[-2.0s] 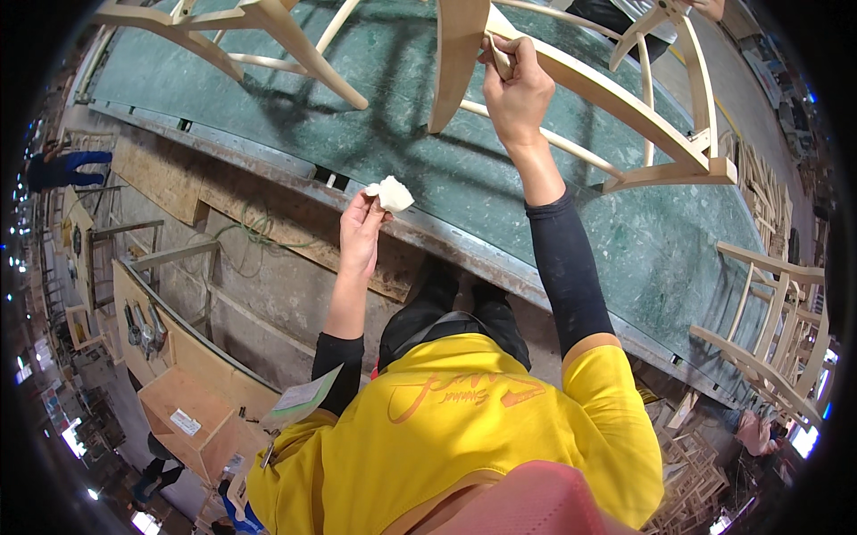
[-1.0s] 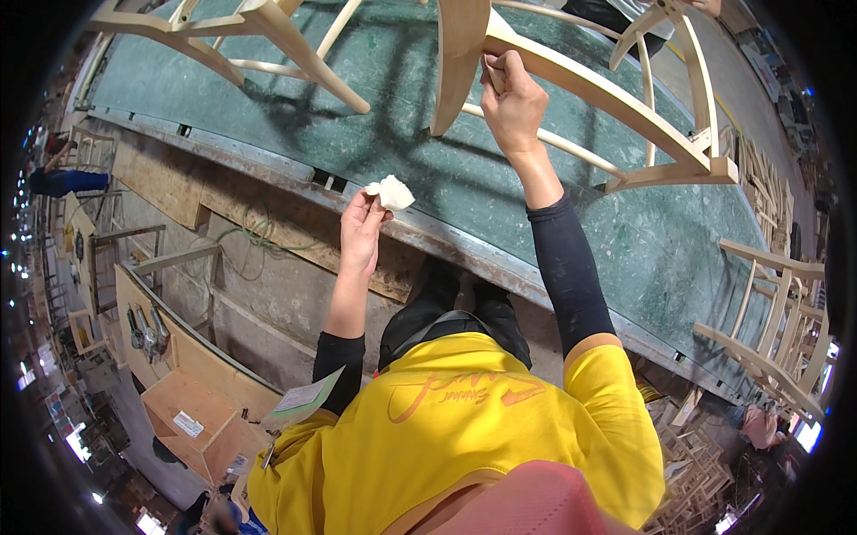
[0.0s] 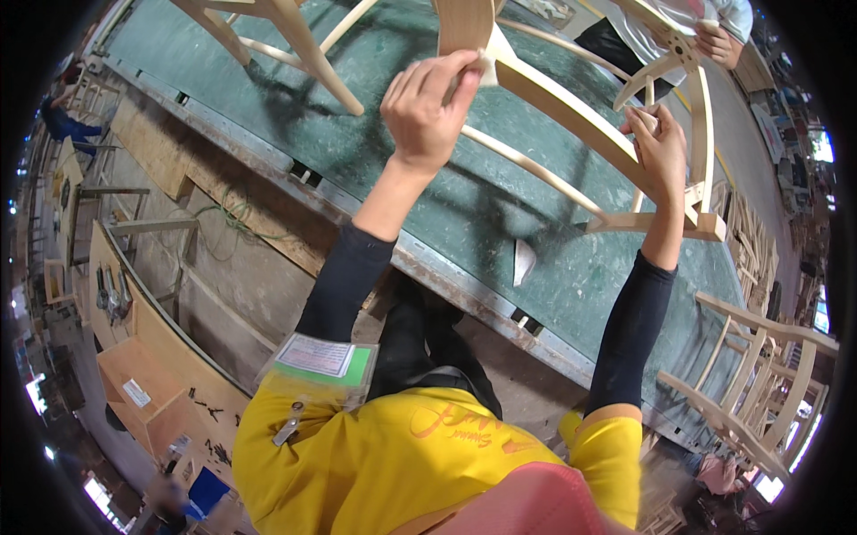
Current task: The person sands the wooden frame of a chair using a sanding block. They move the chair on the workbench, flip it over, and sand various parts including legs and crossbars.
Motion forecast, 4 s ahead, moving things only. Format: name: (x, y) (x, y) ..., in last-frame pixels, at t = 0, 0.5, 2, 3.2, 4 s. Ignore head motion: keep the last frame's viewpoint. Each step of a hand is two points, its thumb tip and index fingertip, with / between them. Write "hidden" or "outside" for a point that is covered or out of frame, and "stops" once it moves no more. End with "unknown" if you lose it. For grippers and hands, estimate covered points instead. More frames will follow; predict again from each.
wooden chair frame: (583, 120) (569, 116) (583, 124) (610, 145) (610, 145)
white cloth wad: (482, 67) (480, 95) (496, 122) (454, 246) (462, 292)
tan folded sandpaper: (644, 123) (638, 120) (646, 134) (686, 151) (538, 311)
left hand: (471, 74)/(470, 56) (470, 99)/(477, 92) (484, 120)/(486, 109) (440, 241)/(444, 227) (446, 282)/(445, 275)
right hand: (629, 109)/(633, 117) (628, 111)/(630, 115) (636, 118)/(637, 122) (663, 120)/(672, 124) (525, 292)/(522, 293)

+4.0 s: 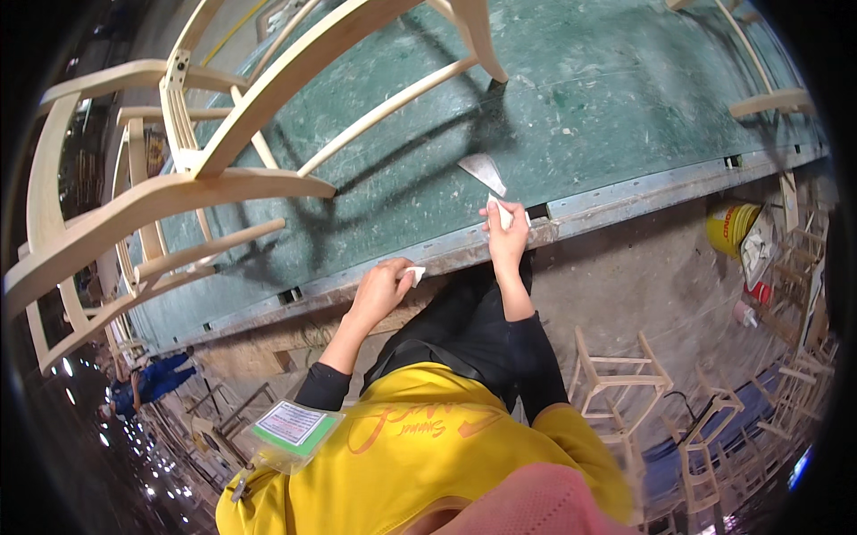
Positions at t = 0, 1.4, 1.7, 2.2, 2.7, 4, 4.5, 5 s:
wooden chair frame: (288, 74) (324, 58) (348, 79) (353, 56) (339, 99) (305, 43) (303, 52) (312, 59)
white cloth wad: (414, 274) (419, 213) stops
tan folded sandpaper: (502, 213) (533, 152) (533, 152) (533, 152) (533, 152) (533, 152) (533, 152) hidden
grey sandpaper sheet: (483, 171) (483, 171) (483, 171) (483, 171) (505, 166) (490, 176) outside outside
left hand: (410, 273)/(409, 267) (211, 177)/(204, 173) (220, 195)/(216, 193) (163, 128)/(181, 124) (143, 79)/(160, 87) (141, 40)/(159, 45) (136, 47)/(155, 52) (144, 40)/(163, 45)
right hand: (492, 202)/(495, 204) (483, 37)/(484, 23) (554, 58)/(544, 45) (587, 6)/(581, 2) (494, 173)/(504, 157) (493, 187)/(505, 175) outside/(525, 5) outside

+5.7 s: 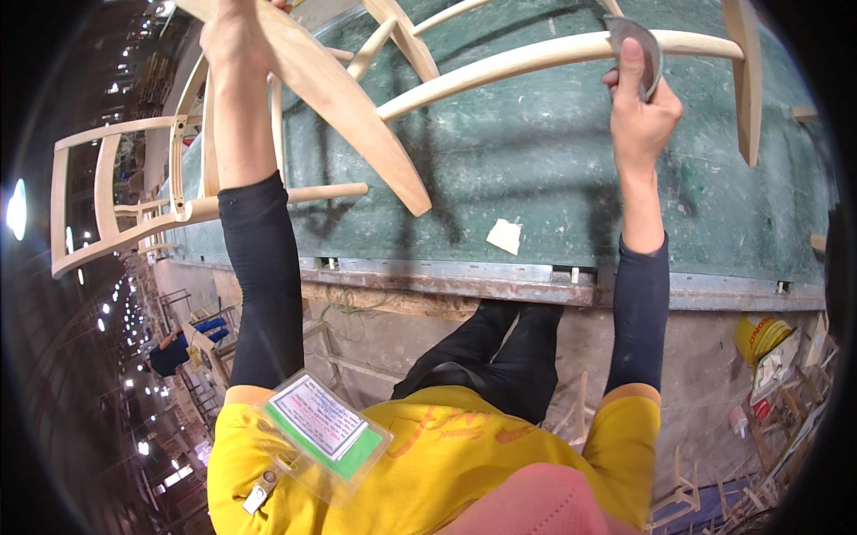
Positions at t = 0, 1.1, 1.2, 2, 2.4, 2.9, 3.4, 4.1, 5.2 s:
wooden chair frame: (415, 87) (406, 94) (408, 94) (400, 109) (394, 103) (401, 120) (402, 127) (405, 135) (378, 127)
tan folded sandpaper: hidden (636, 211) (640, 214) (476, 71) (431, 96) (421, 99) (414, 115) (421, 129) (443, 181)
grey sandpaper sheet: (640, 53) (535, 209) stops
left hand: outside (195, 4)/outside (197, 4)/outside outside outside outside (205, 7)/(238, 6) (207, 20)/(242, 19) outside
right hand: (635, 43)/(621, 62) (612, 209)/(623, 198) (635, 212)/(647, 204) (468, 58)/(469, 78) (428, 53)/(430, 93) (409, 79)/(407, 95) (392, 106)/(396, 115) (398, 124)/(408, 133) (422, 167)/(433, 160)

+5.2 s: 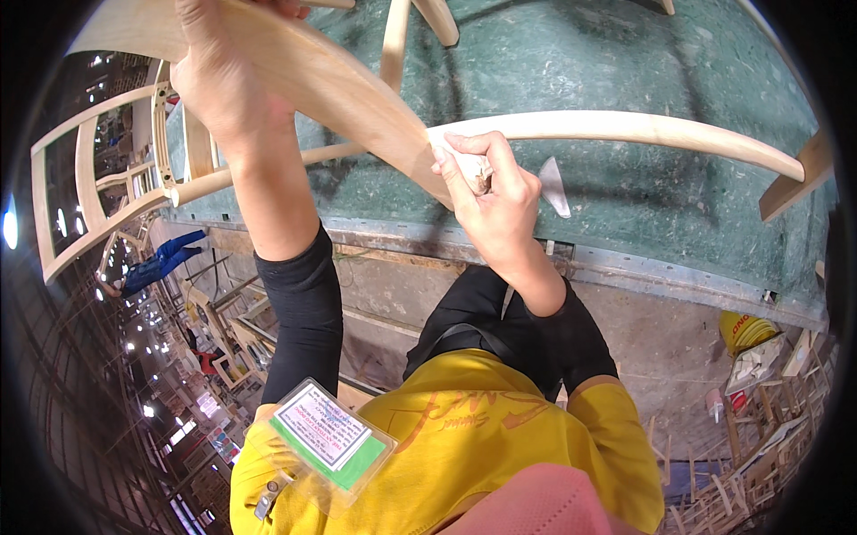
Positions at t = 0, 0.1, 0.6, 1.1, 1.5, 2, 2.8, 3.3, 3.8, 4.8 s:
wooden chair frame: (408, 134) (405, 135) (403, 138) (447, 121) (441, 129) (379, 97) (364, 98) (390, 114) (421, 117) (443, 127)
white cloth wad: (518, 208) (518, 208) (518, 208) (518, 208) (511, 210) (434, 128) (448, 133) (448, 118) (453, 133) (463, 160)
tan folded sandpaper: (465, 163) (465, 164) (462, 165) (593, 164) (601, 177) stops
right hand: (445, 153)/(458, 146) (445, 153)/(458, 147) (453, 164)/(460, 156) (579, 170)/(587, 155) (516, 207)/(524, 201) (436, 109)/(433, 83) (454, 124)/(448, 105) (444, 106)/(455, 100) (452, 83)/(454, 78) (459, 161)/(454, 140)

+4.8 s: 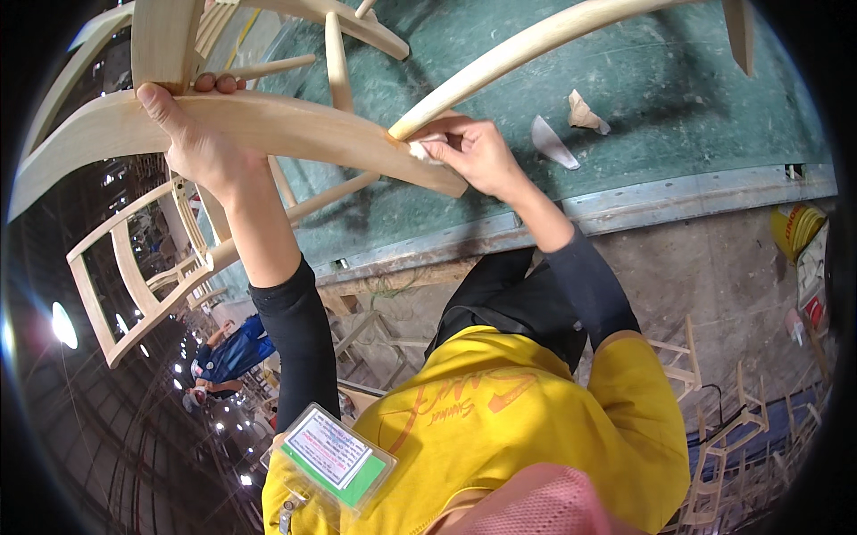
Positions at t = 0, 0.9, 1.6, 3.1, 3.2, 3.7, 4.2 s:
wooden chair frame: (375, 127) (371, 136) (411, 105) (172, 159) (157, 147) (197, 64) (162, 118)
white cloth wad: (426, 150) (441, 131) (388, 154) hidden hidden hidden (181, 100)
left hand: (143, 102)/(179, 75) (160, 76)/(197, 63) (167, 60)/(197, 53) (90, 159)/(96, 115) unknown
right hand: (423, 152)/(411, 136) (446, 127)/(437, 106) (420, 142)/(406, 129) unknown

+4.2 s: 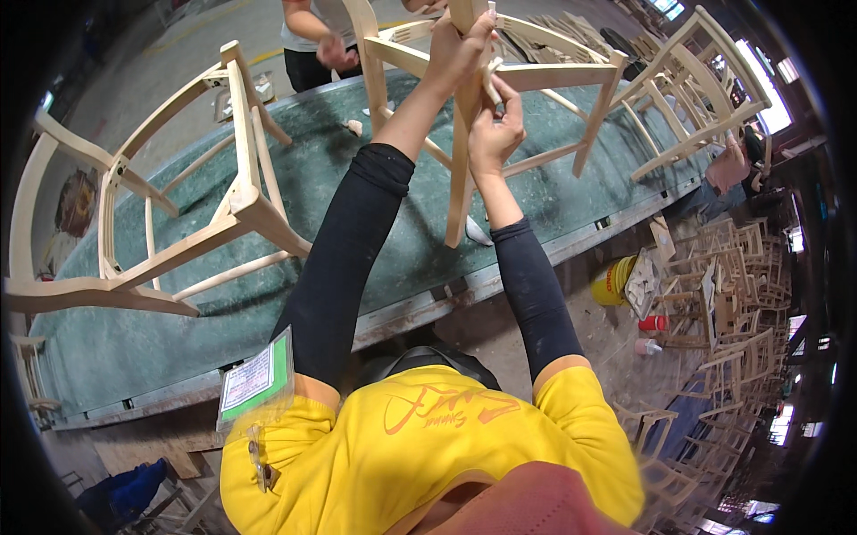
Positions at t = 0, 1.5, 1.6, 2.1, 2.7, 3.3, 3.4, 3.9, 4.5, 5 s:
wooden chair frame: (516, 78) (509, 110) (512, 107) (519, 118) (536, 142) (545, 157) (539, 156) (522, 158) (504, 154) (504, 154)
white cloth wad: (493, 75) (536, 56) (544, 56) (578, 97) (587, 137) (589, 141) (584, 141) (571, 140) (591, 223) (540, 313)
grey sandpaper sheet: (477, 233) (477, 233) (477, 233) (477, 233) (477, 233) (477, 233) (477, 233) (477, 233) (493, 230) (505, 228)
left hand: (495, 18)/(494, 28) (421, 295)/(423, 291) (412, 280)/(414, 276) (409, 284)/(411, 279) (417, 292)/(418, 285) (403, 309)/(403, 302) (403, 308)/(403, 301) (400, 304)/(401, 299) (483, 241)/(484, 225) (496, 236)/(493, 220)
right hand: (489, 98)/(493, 84) (540, 68)/(543, 67) (551, 71)/(556, 69) (585, 108)/(577, 112) (589, 141)/(591, 143) (589, 147)/(598, 144) (585, 145)/(596, 142) (571, 152)/(574, 149) (595, 230)/(590, 228) (546, 315)/(541, 316)

